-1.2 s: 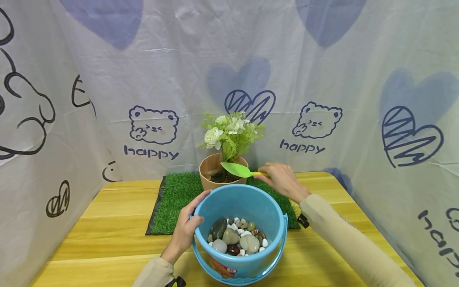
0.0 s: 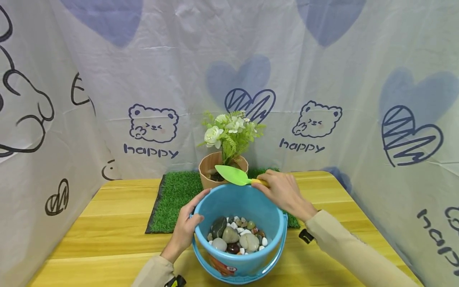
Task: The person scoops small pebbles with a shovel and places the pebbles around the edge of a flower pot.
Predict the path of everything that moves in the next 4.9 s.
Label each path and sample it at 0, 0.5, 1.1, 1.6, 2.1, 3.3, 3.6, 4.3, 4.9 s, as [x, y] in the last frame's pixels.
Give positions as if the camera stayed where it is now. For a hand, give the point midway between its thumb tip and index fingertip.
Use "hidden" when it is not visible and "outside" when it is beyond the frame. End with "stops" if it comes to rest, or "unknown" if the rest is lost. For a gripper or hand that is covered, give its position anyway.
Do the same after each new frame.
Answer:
green toy shovel with yellow handle: [238, 177] [239, 187] [239, 197] [241, 214] [247, 227] [249, 225] [245, 223] [239, 213] [236, 212]
tan pebble: [230, 234] [230, 234] [230, 234] [230, 234] [230, 234] [229, 226] [226, 222] [220, 215] [213, 213]
right hand: [251, 182] [254, 191] [256, 201] [259, 210] [263, 217] [262, 216] [258, 214] [251, 208] [248, 207]

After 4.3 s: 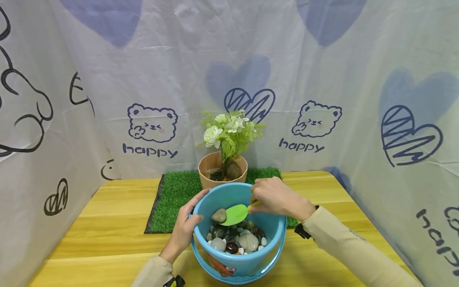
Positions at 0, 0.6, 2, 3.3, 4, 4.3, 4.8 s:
green toy shovel with yellow handle: [238, 213] [235, 212] [233, 210] [242, 203] [243, 198] [242, 186] [234, 177]
tan pebble: [219, 215] [213, 213] [211, 210] [231, 203] [232, 197] [232, 185] [224, 174]
right hand: [250, 208] [247, 207] [246, 205] [256, 202] [256, 197] [255, 186] [244, 179]

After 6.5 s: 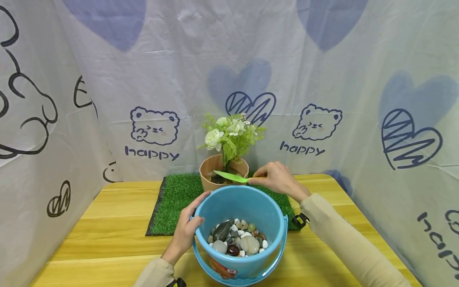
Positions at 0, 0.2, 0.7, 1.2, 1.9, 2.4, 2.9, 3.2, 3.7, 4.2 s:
green toy shovel with yellow handle: [235, 178] [236, 177] [234, 177] [232, 182] [232, 193] [234, 197] [237, 201] [240, 210] [242, 223] [246, 232]
right hand: [248, 181] [248, 181] [246, 182] [247, 186] [247, 194] [248, 198] [253, 203] [256, 210] [255, 216] [260, 223]

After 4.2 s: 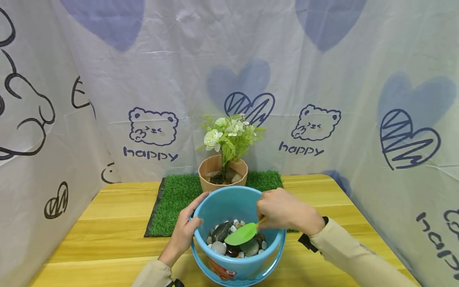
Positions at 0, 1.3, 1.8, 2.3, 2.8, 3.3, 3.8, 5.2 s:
green toy shovel with yellow handle: [245, 233] [235, 225] [233, 223] [234, 220] [234, 215] [234, 212] [233, 212] [240, 203]
dark gray oblong pebble: [222, 232] [217, 225] [218, 223] [216, 220] [216, 212] [215, 209] [213, 210] [222, 197]
right hand: [259, 224] [248, 217] [245, 216] [246, 213] [250, 210] [249, 208] [249, 208] [254, 200]

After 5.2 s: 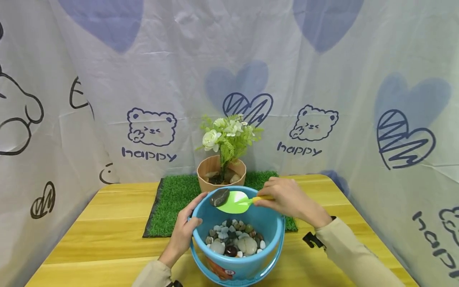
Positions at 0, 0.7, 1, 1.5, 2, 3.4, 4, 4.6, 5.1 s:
green toy shovel with yellow handle: [239, 203] [238, 184] [236, 182] [235, 181] [236, 178] [232, 184] [236, 186] [239, 200] [245, 214]
dark gray oblong pebble: [220, 197] [220, 177] [220, 176] [222, 180] stops
right hand: [252, 200] [250, 186] [250, 184] [247, 182] [248, 180] [246, 189] [249, 191] [256, 201] [262, 210]

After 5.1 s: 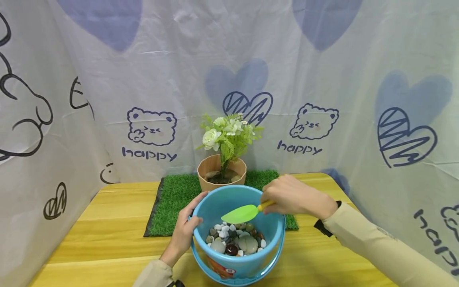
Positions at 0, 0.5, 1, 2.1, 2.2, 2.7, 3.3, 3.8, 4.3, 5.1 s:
green toy shovel with yellow handle: [245, 213] [250, 214] [256, 233] [249, 225] [247, 227] [244, 228] [240, 224] [236, 219] [235, 216] [233, 214]
large flat light gray pebble: [247, 244] [247, 244] [247, 244] [225, 233] [226, 232] [225, 231] [223, 226] [221, 218] [219, 220] [216, 219]
right hand: [262, 209] [266, 205] [268, 216] [258, 210] [256, 212] [254, 214] [249, 212] [246, 210] [244, 207] [244, 203]

